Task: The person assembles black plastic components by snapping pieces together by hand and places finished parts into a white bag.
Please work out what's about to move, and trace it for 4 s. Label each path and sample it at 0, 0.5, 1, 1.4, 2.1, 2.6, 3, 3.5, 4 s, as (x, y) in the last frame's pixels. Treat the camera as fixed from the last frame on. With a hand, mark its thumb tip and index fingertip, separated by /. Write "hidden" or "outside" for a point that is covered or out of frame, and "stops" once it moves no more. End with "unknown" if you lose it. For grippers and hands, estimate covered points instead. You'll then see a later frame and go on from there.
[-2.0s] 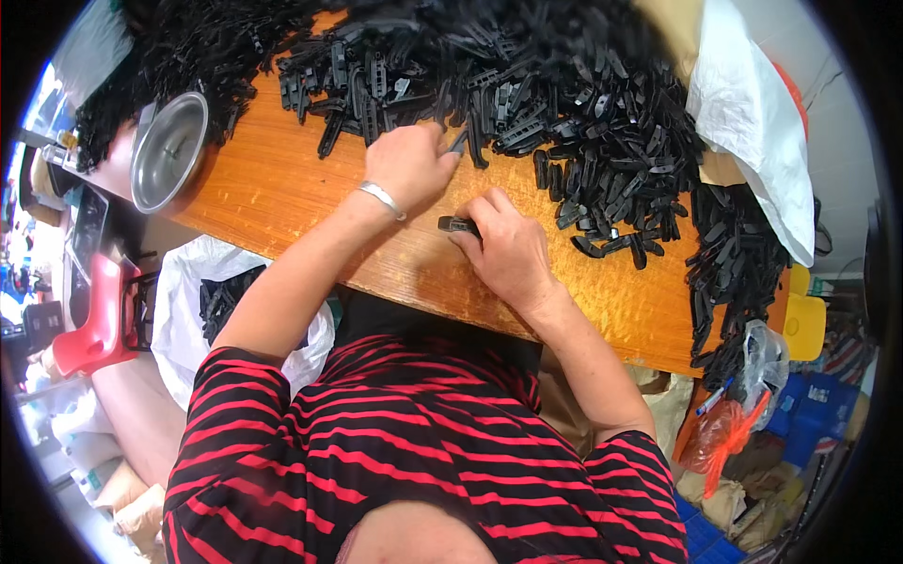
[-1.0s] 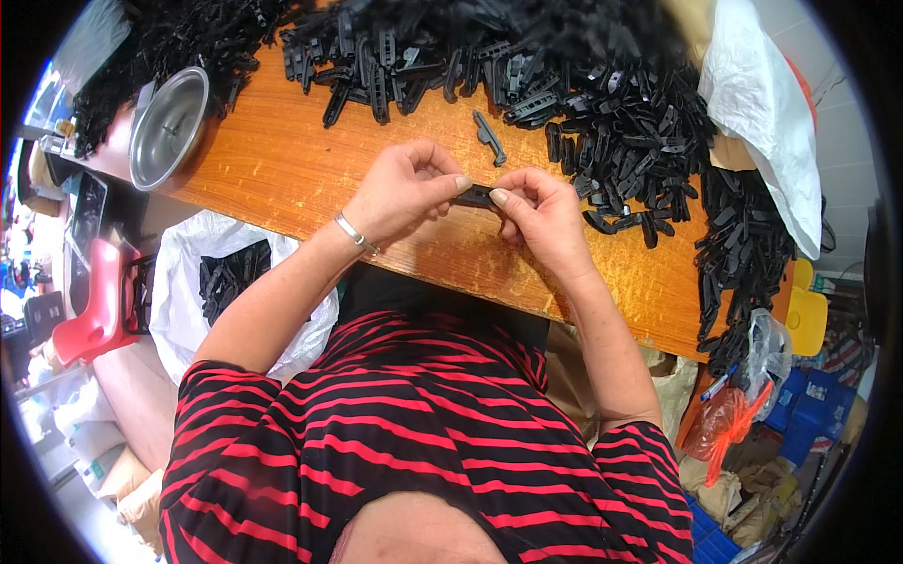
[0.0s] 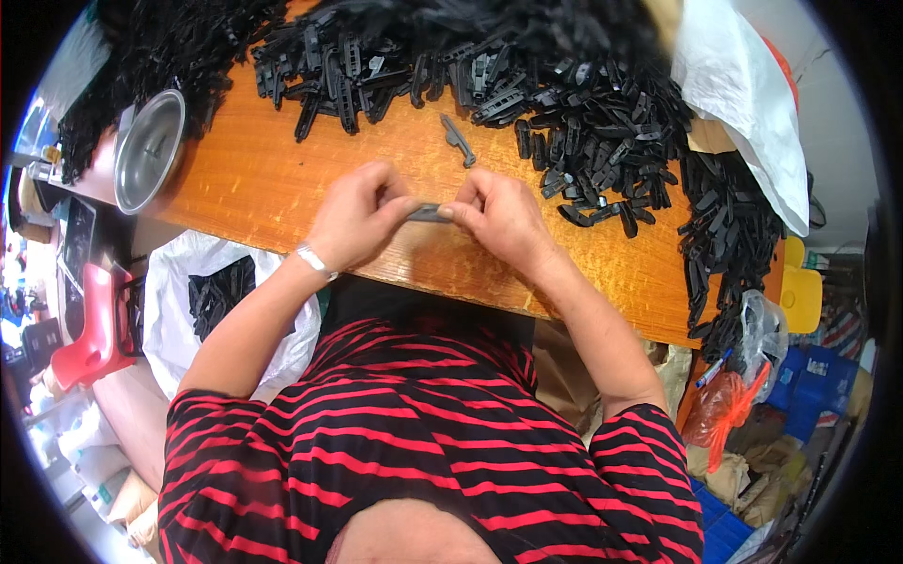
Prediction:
long black plastic clip piece: (457, 141) (457, 141) (438, 153) (404, 138) (438, 183) (433, 193) (444, 212) (447, 165) (442, 173)
short black plastic clip piece: hidden hidden (471, 177) (445, 194) (445, 194) (451, 187) (456, 182) (447, 180) hidden
left hand: (405, 201)/(392, 201) (303, 207)/(303, 185) (429, 162)/(424, 152) (437, 147)/(418, 117) (447, 167)/(433, 167) (438, 170)/(430, 167) (446, 176)/(447, 168) (442, 147)/(441, 147) (435, 163)/(425, 163)
right hand: (443, 210)/(466, 207) (513, 146)/(530, 136) (487, 187)/(491, 186) (431, 192)/(446, 170) (461, 185)/(469, 195) (463, 199)/(476, 202) (473, 218)/(484, 222) (477, 168)/(483, 171) (466, 175)/(474, 179)

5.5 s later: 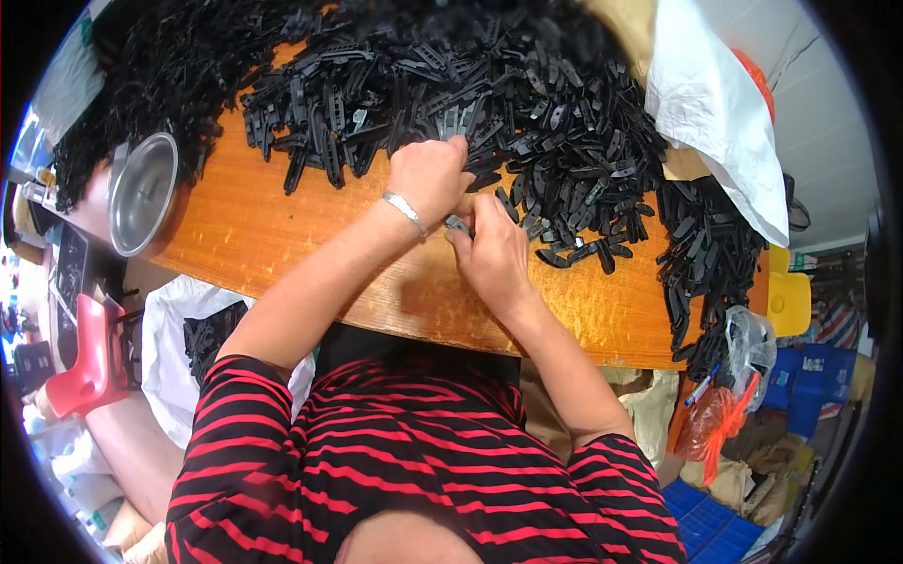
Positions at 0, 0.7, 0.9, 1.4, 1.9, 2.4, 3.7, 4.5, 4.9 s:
long black plastic clip piece: (454, 127) (423, 190) (408, 171) (419, 214) (429, 219) (427, 224) hidden hidden hidden
short black plastic clip piece: (457, 226) (424, 199) (424, 199) hidden hidden hidden hidden hidden hidden
long black plastic clip piece: hidden hidden hidden hidden hidden hidden (394, 197) (418, 233) (301, 305)
left hand: (467, 176)/(453, 164) (403, 199)/(399, 194) (386, 182)/(383, 178) (396, 217)/(389, 216) (414, 203)/(404, 200) (414, 210)/(397, 208) (382, 215)/(371, 216) (403, 223)/(384, 221) (290, 286)/(277, 283)
right hand: (453, 228)/(465, 215) (446, 233)/(455, 228) (442, 208)/(452, 193) (436, 223)/(454, 206) (441, 219)/(449, 222) (436, 227)/(455, 227) (402, 200)/(404, 169) (430, 232)/(444, 235) (464, 222)/(475, 218)

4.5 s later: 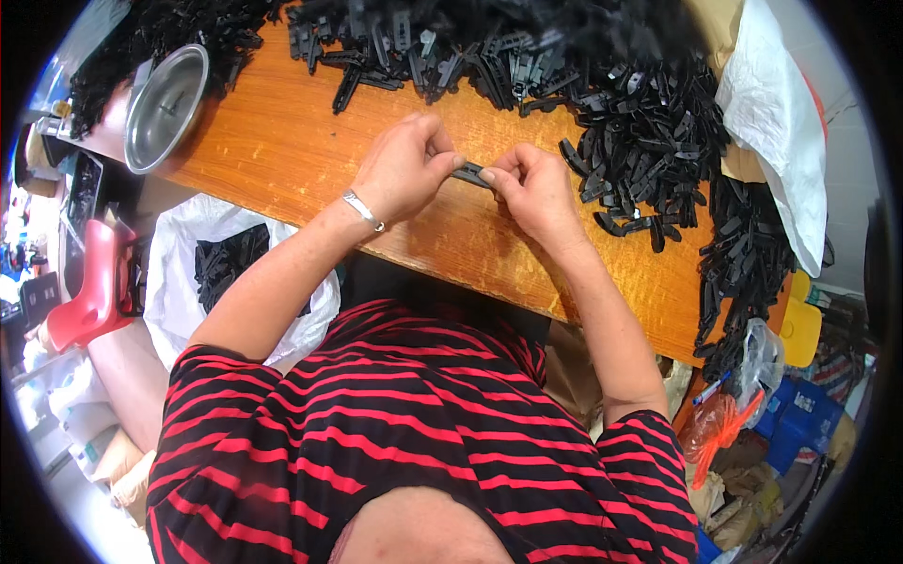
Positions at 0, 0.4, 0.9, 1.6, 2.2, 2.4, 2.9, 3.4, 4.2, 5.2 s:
long black plastic clip piece: (471, 173) (334, 235) hidden hidden hidden hidden hidden hidden hidden hidden
long black plastic clip piece: hidden hidden hidden (452, 119) (476, 172) (476, 178) (494, 160) (489, 180) (472, 193) hidden
short black plastic clip piece: hidden hidden (539, 156) (468, 182) (468, 182) (468, 182) (474, 190) (471, 187) hidden hidden
left hand: (457, 160)/(436, 156) (324, 213)/(310, 209) (404, 94)/(423, 70) (432, 121)/(435, 106) (466, 153)/(457, 149) (468, 163)/(452, 159) (462, 178)/(455, 158) (455, 191)/(446, 165) (457, 175)/(443, 173) (388, 139)/(398, 121)
right hand: (484, 175)/(498, 181) (524, 171)/(535, 169) (539, 144)/(542, 136) (492, 165)/(500, 149) (489, 173)/(492, 180) (488, 180)/(495, 187) (510, 174)/(512, 182) (513, 190)/(514, 198) (487, 194)/(502, 198) (556, 185)/(562, 159)

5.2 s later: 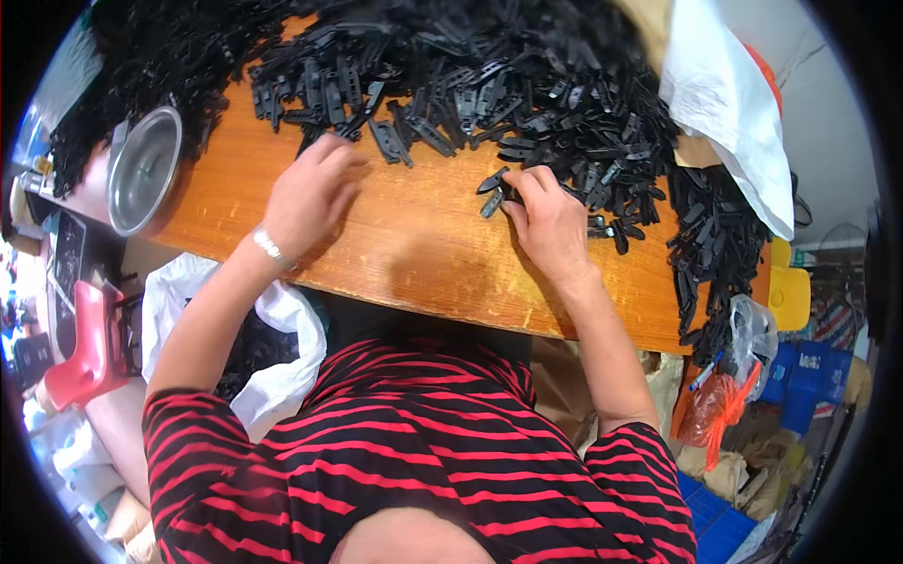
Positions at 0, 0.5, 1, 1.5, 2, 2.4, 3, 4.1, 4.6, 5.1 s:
long black plastic clip piece: (384, 141) (384, 152) (418, 199) (440, 206) (442, 237) (442, 237) hidden hidden hidden hidden
short black plastic clip piece: hidden (519, 194) (430, 242) (439, 242) hidden hidden hidden hidden hidden hidden
long black plastic clip piece: hidden hidden (305, 148) (305, 148) (305, 148) (305, 148) (305, 148) (424, 223) (425, 228) hidden
short black plastic clip piece: (492, 203) (492, 203) (492, 203) (492, 203) (492, 203) (492, 203) (486, 190) (420, 232) hidden hidden
left hand: (351, 184)/(358, 166) (383, 168)/(385, 157) (405, 206)/(402, 190) (445, 199)/(443, 172) (430, 225)/(415, 223) (426, 226)/(410, 222) (266, 195)/(253, 185) (418, 206)/(409, 206) (417, 219)/(397, 223) (247, 278)/(238, 272)
right hand: (514, 204)/(516, 179) (528, 205)/(536, 195) (444, 246)/(452, 240) (451, 221)/(449, 196) (449, 233)/(462, 241) (446, 235)/(473, 233) (478, 205)/(507, 202) (439, 217)/(440, 219) (433, 226)/(455, 229) (473, 211)/(482, 202)

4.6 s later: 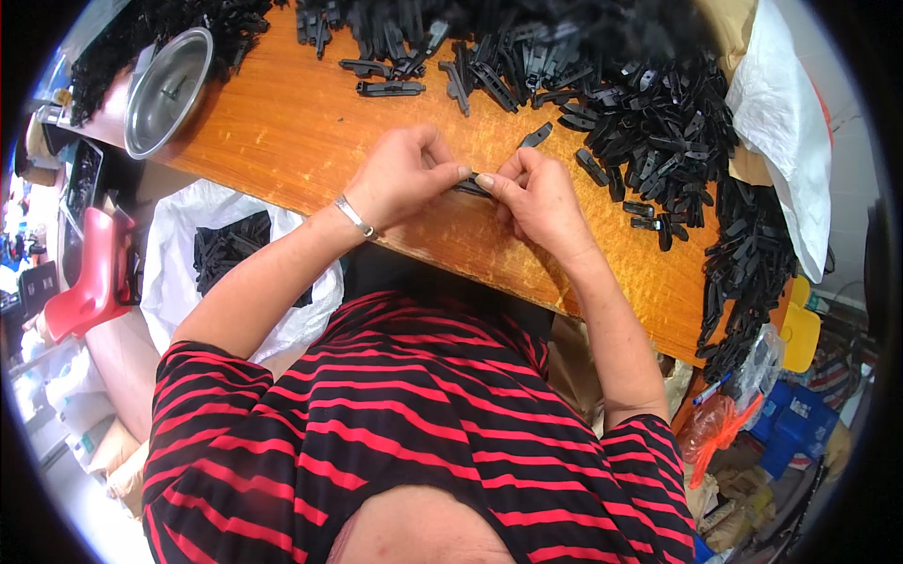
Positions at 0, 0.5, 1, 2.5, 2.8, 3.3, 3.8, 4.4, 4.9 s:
long black plastic clip piece: (391, 89) (391, 89) (405, 90) (472, 171) (452, 180) hidden hidden hidden hidden
short black plastic clip piece: (536, 135) (536, 135) (461, 165) hidden hidden hidden hidden hidden hidden
long black plastic clip piece: (365, 68) (365, 68) (365, 68) (365, 68) (365, 68) (367, 69) (383, 79) (489, 166) (485, 166)
short black plastic clip piece: (591, 166) (591, 166) (591, 166) (591, 166) (591, 166) (556, 163) (470, 163) hidden hidden
left hand: (462, 172)/(440, 172) (265, 212)/(256, 204) (390, 98)/(386, 84) (465, 159)/(447, 156) (434, 163)/(413, 157) (355, 99)/(355, 80) (391, 107)/(381, 86) (479, 143)/(467, 142) (471, 154)/(451, 148)
right hand: (479, 182)/(501, 190) (525, 174)/(535, 166) (477, 170)/(480, 164) (482, 175)/(503, 180) (477, 177)/(501, 173) (562, 175)/(565, 160) (486, 156)/(498, 148) (505, 163)/(507, 172) (493, 168)/(511, 173)

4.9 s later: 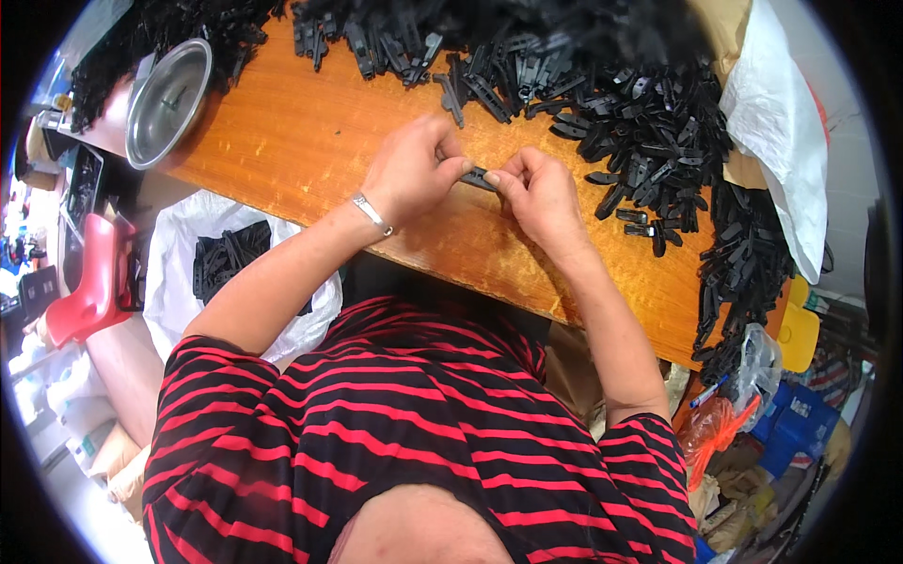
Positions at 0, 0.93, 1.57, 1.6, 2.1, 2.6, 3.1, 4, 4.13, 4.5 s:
long black plastic clip piece: (450, 99) (455, 106) (467, 151) (469, 154) (476, 173) (463, 182) hidden hidden hidden hidden
long black plastic clip piece: hidden hidden hidden hidden hidden hidden hidden (476, 143) (484, 143) (488, 157)
short black plastic clip piece: hidden (574, 149) (574, 149) (574, 149) (574, 149) (574, 149) (566, 151) (484, 171) stops
left hand: (465, 164)/(446, 159) (441, 104)/(447, 93) (457, 155)/(457, 132) (460, 159)/(460, 135) (466, 154)/(457, 150) (443, 163)/(427, 159) (412, 110)/(426, 95) (470, 150)/(478, 117) (483, 149)/(496, 114) (484, 138)/(477, 136)
right hand: (487, 178)/(505, 183) (492, 167)/(500, 166) (491, 156)/(492, 156) (491, 160)/(492, 161) (493, 175)/(498, 181) (484, 183)/(502, 188) (574, 162)/(585, 150) (492, 153)/(510, 137) (506, 146)/(508, 144) (508, 166)/(512, 169)

